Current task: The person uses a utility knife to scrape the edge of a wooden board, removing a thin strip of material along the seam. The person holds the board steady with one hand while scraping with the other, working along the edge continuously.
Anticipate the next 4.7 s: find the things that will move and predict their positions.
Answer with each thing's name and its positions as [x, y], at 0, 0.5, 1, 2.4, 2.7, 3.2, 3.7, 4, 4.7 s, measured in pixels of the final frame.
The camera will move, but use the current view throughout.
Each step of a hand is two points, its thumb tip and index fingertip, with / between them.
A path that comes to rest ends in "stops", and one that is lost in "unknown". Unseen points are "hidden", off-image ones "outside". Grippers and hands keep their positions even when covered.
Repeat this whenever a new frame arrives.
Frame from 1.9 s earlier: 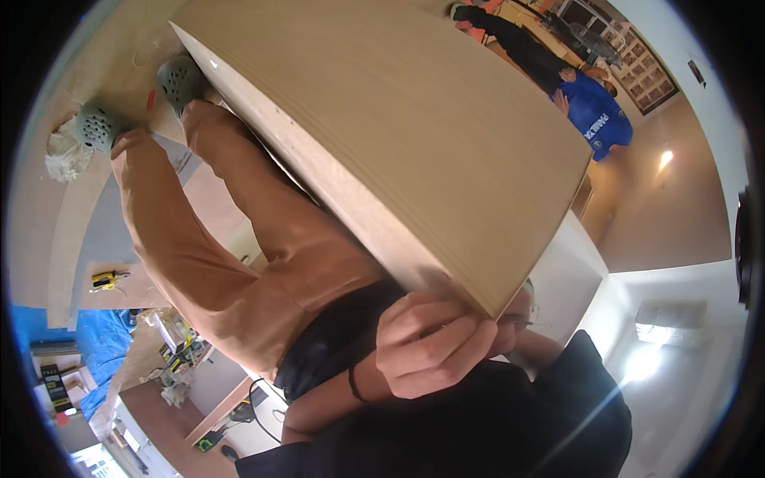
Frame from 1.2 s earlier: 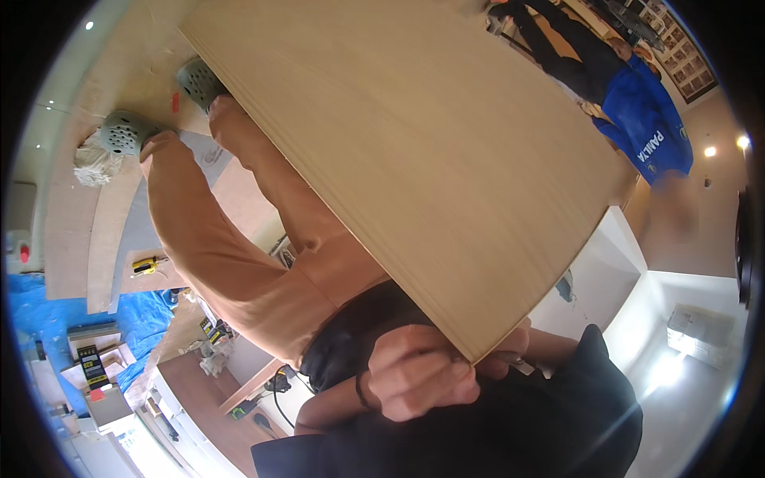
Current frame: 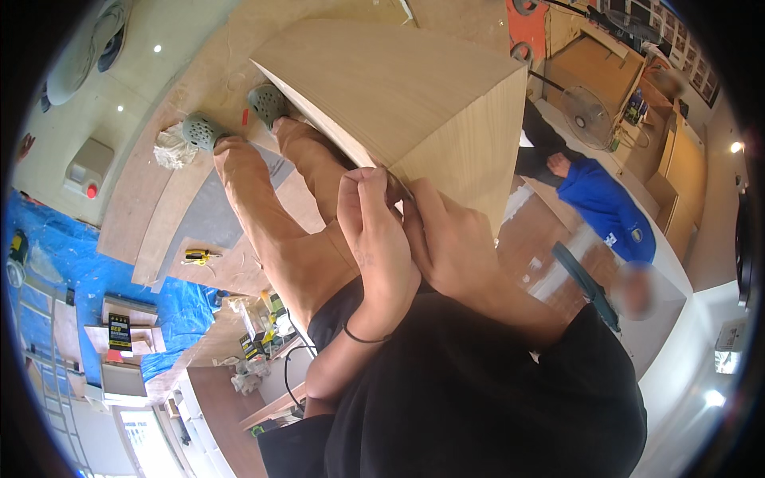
utility knife: [406, 194] [401, 190] [397, 188] [426, 189] [424, 186] [423, 182] [422, 178] [417, 170] [429, 185]
left hand: [373, 169]/[381, 184] [372, 171]/[381, 181] [368, 171]/[382, 180] [383, 173]/[382, 168] [391, 173]/[387, 169] [392, 171]/[389, 167] [397, 170]/[392, 167] [403, 180]/[396, 175] [394, 176]/[395, 168]
right hand: [408, 212]/[419, 206] [403, 215]/[412, 201] [398, 211]/[411, 203] [415, 204]/[426, 199] [416, 201]/[426, 201] [414, 199]/[426, 198] [415, 199]/[429, 194] [414, 192]/[428, 186] [422, 198]/[433, 201]

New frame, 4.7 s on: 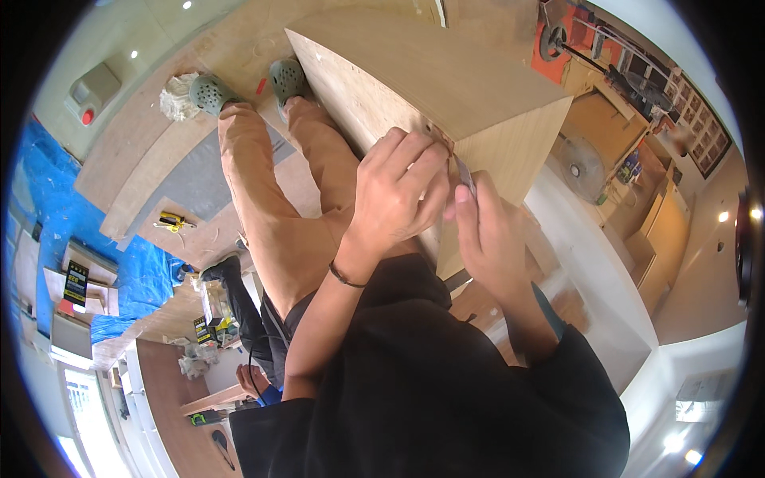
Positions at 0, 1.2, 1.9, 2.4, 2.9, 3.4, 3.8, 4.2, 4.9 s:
utility knife: [466, 179] [449, 167] [427, 162] [432, 159] [434, 146] [477, 160] stops
thin strip of wood veneer: [452, 155] [435, 142] hidden hidden [425, 144] [448, 139] [461, 140] stops
left hand: [433, 163]/[440, 153] [423, 148]/[431, 140] [405, 140]/[411, 136] [413, 143]/[415, 137] [418, 151]/[420, 147] [441, 150]/[439, 147] [447, 150]/[441, 148] [445, 155]/[440, 152] [447, 158]/[441, 155]
right hand: [458, 190]/[465, 197] [438, 185]/[452, 184] [423, 183]/[436, 177] [425, 178]/[440, 175] [431, 169]/[446, 169] [466, 174]/[472, 179] [467, 172]/[476, 183] [468, 173]/[474, 183] [467, 174]/[474, 176]

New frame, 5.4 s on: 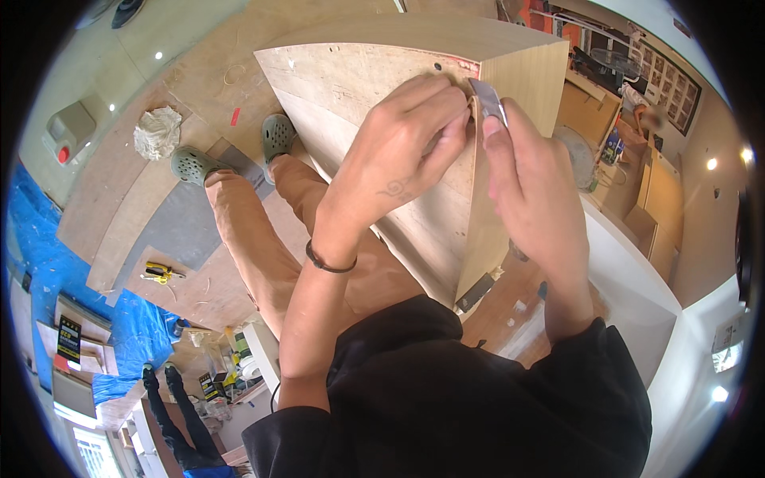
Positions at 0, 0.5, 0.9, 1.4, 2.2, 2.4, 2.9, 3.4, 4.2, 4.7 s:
utility knife: [491, 108] [497, 122] [477, 121] [476, 120] [462, 120] [459, 120] [461, 116] [470, 118] [471, 121] [471, 131]
thin strip of wood veneer: [471, 102] [458, 103] [452, 98] [451, 98] [439, 103] [433, 102] [439, 107] [441, 114] stops
left hand: [459, 129]/[445, 128] [451, 124]/[443, 120] [440, 113]/[437, 112] [440, 114]/[434, 118] [436, 113]/[427, 123] [433, 114]/[423, 125] [439, 115]/[427, 128] [434, 127]/[427, 134] [443, 115]/[431, 132] [444, 118]/[431, 136]
right hand: [484, 126]/[494, 139] [482, 140]/[489, 151] [468, 141]/[484, 156] [468, 140]/[484, 156] [457, 145]/[472, 149] [453, 146]/[470, 151] [457, 141]/[471, 147] [467, 142]/[481, 146] [470, 140]/[480, 151] [467, 151]/[480, 159]

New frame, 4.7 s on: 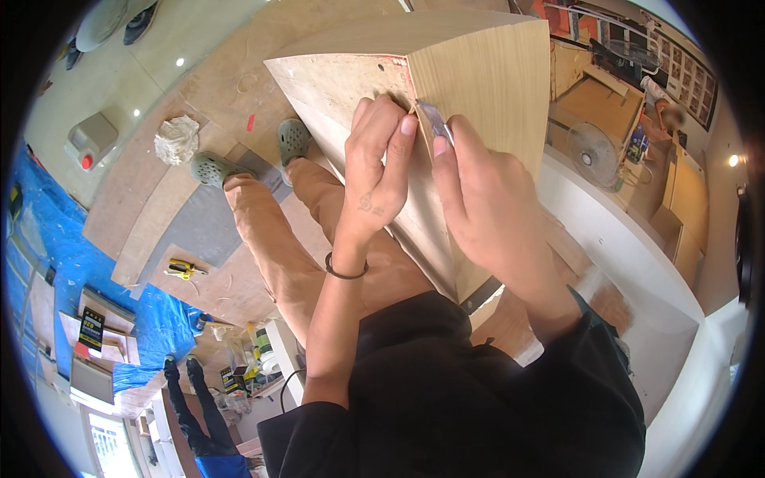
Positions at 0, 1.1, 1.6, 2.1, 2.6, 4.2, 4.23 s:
utility knife: [439, 128] [445, 135] [440, 129] [434, 124] [444, 130] [458, 137] [458, 137]
left hand: [412, 117]/[404, 136] [406, 124]/[403, 126] [411, 120]/[405, 134] [408, 131]/[404, 141] [411, 129]/[407, 140] [416, 139]/[408, 147] [415, 138]/[408, 145]
right hand: [435, 149]/[452, 156] [438, 151]/[456, 160] [435, 149]/[456, 162] [429, 148]/[451, 159] [437, 153]/[452, 160] [448, 157]/[458, 166] [449, 157]/[459, 165]

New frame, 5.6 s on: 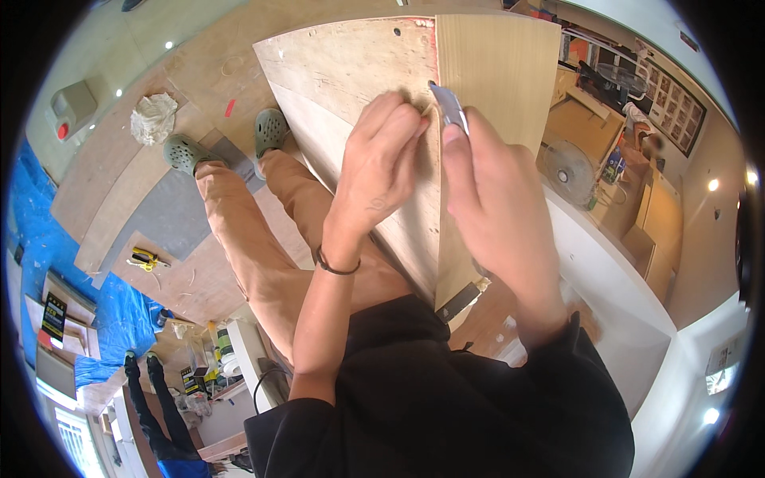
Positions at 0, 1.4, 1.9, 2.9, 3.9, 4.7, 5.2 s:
utility knife: [453, 114] [458, 136] [455, 123] [457, 133] [432, 140] [425, 132] [420, 139]
thin strip of wood veneer: [427, 111] [432, 117] [432, 124] [431, 137] [400, 119] [398, 111] [390, 118]
left hand: [417, 130]/[412, 137] [418, 131]/[413, 139] [419, 140]/[409, 149] [415, 152]/[409, 159] [388, 132]/[394, 130] [387, 125]/[390, 126] [379, 131]/[383, 134]
right hand: [444, 138]/[459, 153] [446, 157]/[456, 161] [447, 145]/[460, 155] [450, 155]/[462, 163] [427, 161]/[440, 170] [425, 156]/[439, 165] [421, 163]/[433, 165]

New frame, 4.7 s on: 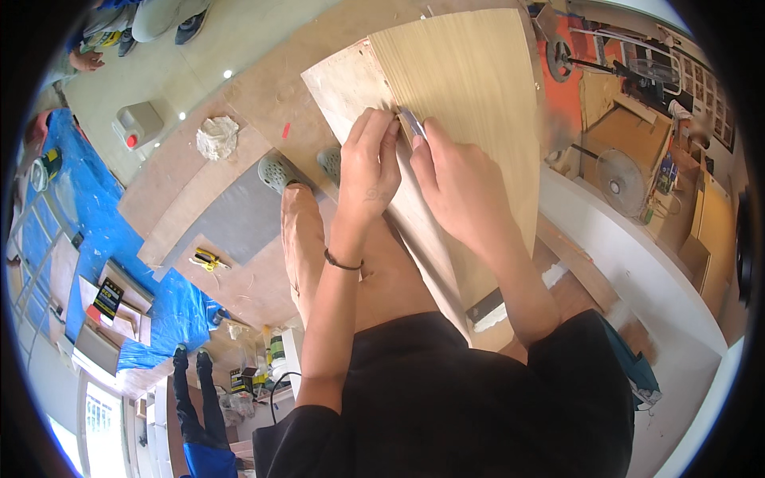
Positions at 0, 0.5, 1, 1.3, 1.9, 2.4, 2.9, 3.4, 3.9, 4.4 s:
utility knife: [414, 128] [410, 134] [399, 141] [399, 140] [396, 130] [403, 140] [400, 140] [402, 144] [400, 147] [399, 136]
thin strip of wood veneer: [396, 116] [392, 123] [382, 128] [382, 129] [386, 134] [384, 129] [384, 134] [384, 139] stops
left hand: [388, 128]/[391, 128] [385, 134]/[386, 136] [379, 142]/[382, 141] [379, 143]/[382, 142] [382, 147]/[383, 146] [379, 145]/[383, 144] [385, 152]/[383, 149] [382, 153]/[381, 153] [385, 159]/[384, 157] [395, 159]/[388, 163]
right hand: [414, 146]/[431, 155] [412, 153]/[424, 154] [403, 166]/[415, 157] [403, 166]/[415, 158] [398, 155]/[414, 158] [406, 163]/[421, 166] [403, 163]/[418, 163] [406, 168]/[421, 168] [404, 174]/[418, 171] [402, 161]/[418, 163]

